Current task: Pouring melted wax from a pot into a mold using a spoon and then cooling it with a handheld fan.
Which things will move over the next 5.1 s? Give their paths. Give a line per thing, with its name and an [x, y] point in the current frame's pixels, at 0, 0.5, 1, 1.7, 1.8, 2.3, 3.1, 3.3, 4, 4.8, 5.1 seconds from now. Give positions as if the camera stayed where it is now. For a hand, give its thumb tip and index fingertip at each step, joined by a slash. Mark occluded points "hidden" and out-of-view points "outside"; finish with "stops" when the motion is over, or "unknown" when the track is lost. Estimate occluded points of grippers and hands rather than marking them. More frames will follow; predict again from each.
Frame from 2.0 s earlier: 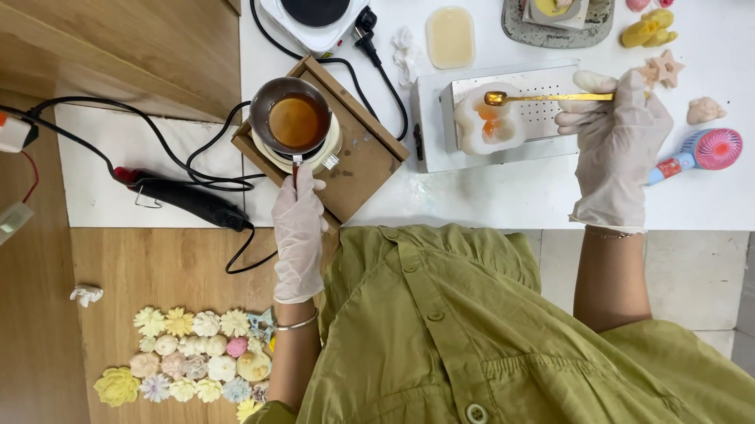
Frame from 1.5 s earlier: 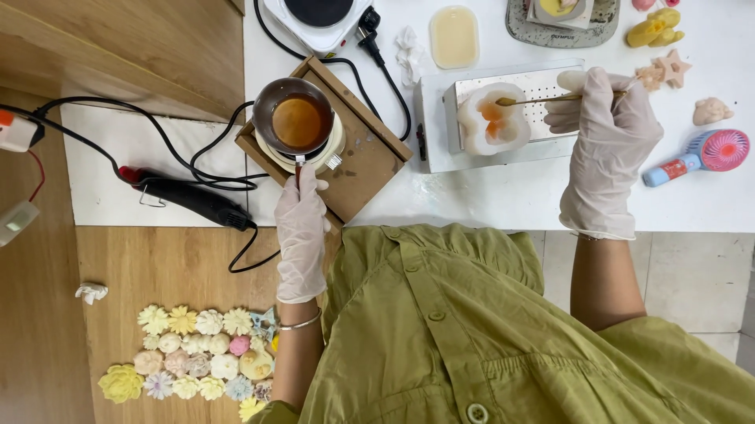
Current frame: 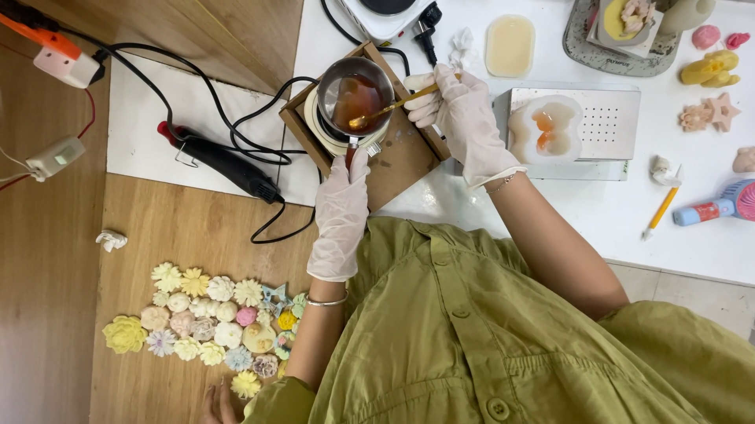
long gold spoon: [405, 100] [502, 100] [616, 123] [604, 113] [620, 110] [406, 100] [420, 101] [462, 96] [622, 126] [598, 101] [421, 99]
left hand: [364, 157]/[354, 160] [355, 149]/[363, 170] [351, 149]/[361, 165] [349, 150]/[358, 162] [348, 149]/[359, 168] [357, 156]/[349, 161] [360, 155]/[353, 159] [359, 152]/[357, 163] [352, 149]/[359, 166] [352, 153]/[355, 166] [360, 158]/[350, 164]
right hand: [444, 65]/[423, 84] [576, 66]/[539, 84] [692, 107]/[647, 114] [651, 93]/[625, 107] [687, 85]/[651, 106] [432, 69]/[411, 83] [470, 63]/[437, 82] [523, 61]/[485, 78] [708, 115]/[664, 117] [695, 80]/[648, 95] [462, 64]/[438, 79]

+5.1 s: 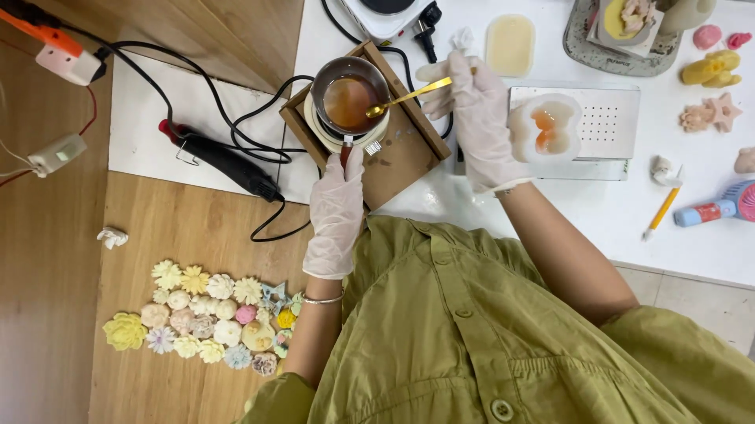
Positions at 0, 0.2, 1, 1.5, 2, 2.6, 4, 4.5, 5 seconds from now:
long gold spoon: [419, 91] [403, 91] [465, 91] [616, 108] [612, 113] [446, 79] [598, 118] [618, 146] [593, 153]
right hand: [461, 55]/[436, 71] [427, 58]/[409, 79] [532, 46]/[486, 74] [709, 88]/[650, 103] [651, 110]/[630, 116] [495, 52]/[464, 64] [682, 93]/[628, 107] [696, 132]/[647, 138] [632, 177]/[615, 178]

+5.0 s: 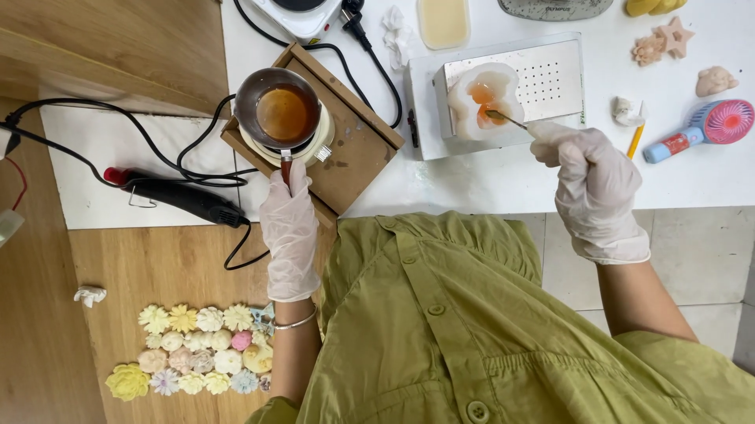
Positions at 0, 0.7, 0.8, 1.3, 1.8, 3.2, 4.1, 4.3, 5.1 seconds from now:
long gold spoon: [526, 127] [333, 98] [335, 99] [350, 92] [478, 61] [395, 96] [325, 102] [337, 98] [545, 94]
small steel pot with wooden handle: [277, 110] [286, 108] [287, 108] [284, 109] [277, 113] [267, 121] [281, 110] [278, 112] [270, 114]
left hand: [298, 164]/[298, 171] [306, 165]/[298, 175] [308, 166]/[296, 174] [306, 161]/[304, 176] [298, 160]/[312, 178] [273, 168]/[300, 188] [301, 183]/[298, 157] [294, 163]/[296, 170] [285, 162]/[304, 182]
right hand: [565, 147]/[555, 147] [346, 66]/[333, 87] [347, 66]/[332, 89] [389, 44]/[364, 71] [553, 13]/[507, 42] [435, 67]/[412, 84] [349, 57]/[331, 83] [371, 52]/[355, 74] [611, 52]/[567, 77]

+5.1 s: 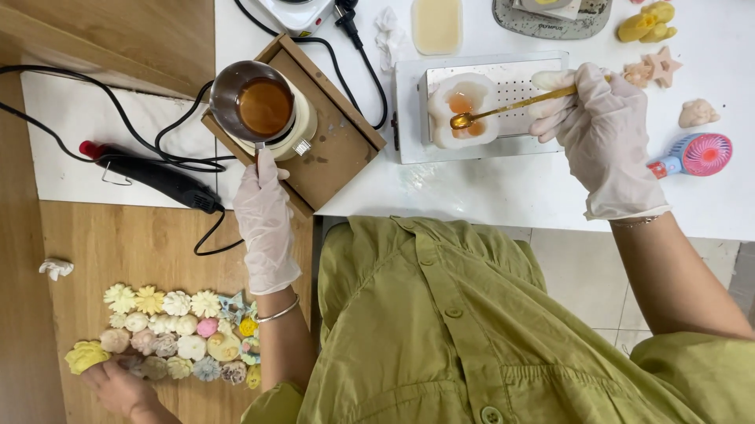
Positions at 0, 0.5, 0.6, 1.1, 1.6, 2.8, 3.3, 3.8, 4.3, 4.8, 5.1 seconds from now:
long gold spoon: [528, 101] [520, 119] [507, 124] [335, 73] [318, 81] [553, 96] [522, 121] [333, 71] [310, 88] [340, 73] [472, 51]
small steel pot with wooden handle: [252, 102] [249, 103] [247, 105] [259, 101] [276, 95] [262, 100] [256, 102] [260, 102] [267, 94] [263, 96] [261, 100]
left hand: [266, 152]/[285, 174] [263, 153]/[282, 175] [262, 153]/[281, 176] [272, 157]/[275, 166] [288, 164]/[273, 165] [276, 153]/[291, 172] [272, 155]/[287, 173] [277, 160]/[273, 172] [285, 156]/[271, 167] [281, 157]/[276, 169] [277, 156]/[281, 165]
right hand: [593, 64]/[551, 85] [550, 108]/[541, 122] [529, 125]/[531, 124] [363, 28]/[339, 55] [328, 40]/[319, 66] [611, 50]/[582, 77] [542, 120]/[554, 125] [361, 30]/[333, 55] [327, 43]/[315, 70] [389, 14]/[356, 46] outside/[507, 17]

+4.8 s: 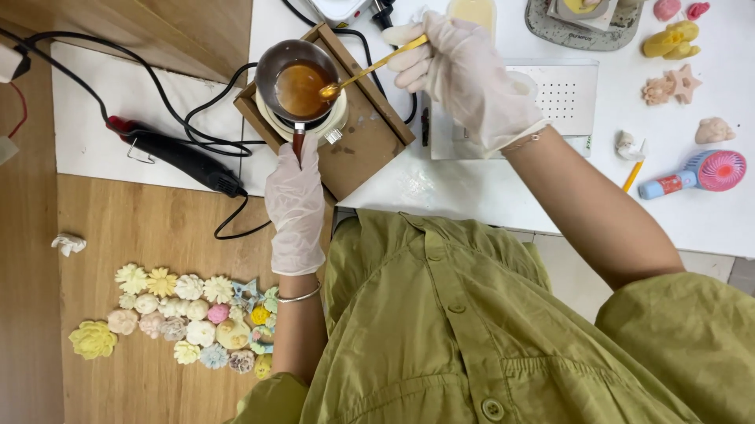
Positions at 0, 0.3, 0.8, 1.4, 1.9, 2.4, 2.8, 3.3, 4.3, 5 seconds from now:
long gold spoon: [382, 62] [514, 51] [577, 102] [541, 114] [519, 66] [314, 96] [325, 91] stops
small steel pot with wooden handle: [297, 81] [295, 84] [287, 88] [286, 89] [285, 92] [291, 86] stops
blue and pink handheld fan: [702, 174] [702, 174] [702, 174] [702, 174] [702, 174] [702, 174] [702, 174] [702, 174] [742, 172] [579, 99]
left hand: [312, 141]/[304, 154] [309, 140]/[309, 150] [307, 141]/[313, 158] [307, 142]/[313, 158] [302, 144]/[310, 158] [313, 148]/[294, 143] [417, 60]/[309, 26] [612, 30]/outside [536, 181]/[537, 146] [514, 157]/[475, 54]
right hand: [439, 8]/[402, 37] outside/[558, 18] [648, 57]/[610, 81] [574, 130]/[586, 129] [611, 32]/[567, 48] [326, 101]/[322, 105] [400, 171]/[397, 123] [602, 184]/[587, 184] [719, 178]/[705, 182] [575, 132]/[625, 94]

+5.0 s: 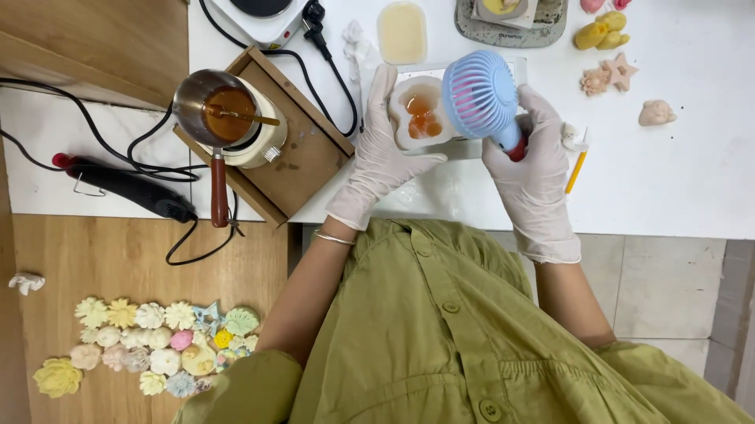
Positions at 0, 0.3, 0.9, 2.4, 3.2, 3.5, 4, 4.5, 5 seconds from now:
blue and pink handheld fan: [486, 104] [478, 124] [466, 133] [442, 100] [439, 97] [432, 148] [437, 154] [457, 150] [466, 134]
left hand: [444, 164]/[385, 68] [438, 152]/[388, 72] [438, 156]/[395, 77] [433, 160]/[391, 80] [434, 160]/[392, 80] [421, 149]/[395, 82] [416, 144]/[392, 83] [425, 156]/[392, 82] [433, 162]/[391, 82]
right hand: [490, 135]/[528, 94] [474, 156]/[500, 134] [467, 162]/[493, 136] [468, 121]/[475, 86] [463, 125]/[462, 84] [466, 162]/[455, 127] [466, 173]/[461, 131] [468, 174]/[476, 138] [465, 164]/[490, 134]

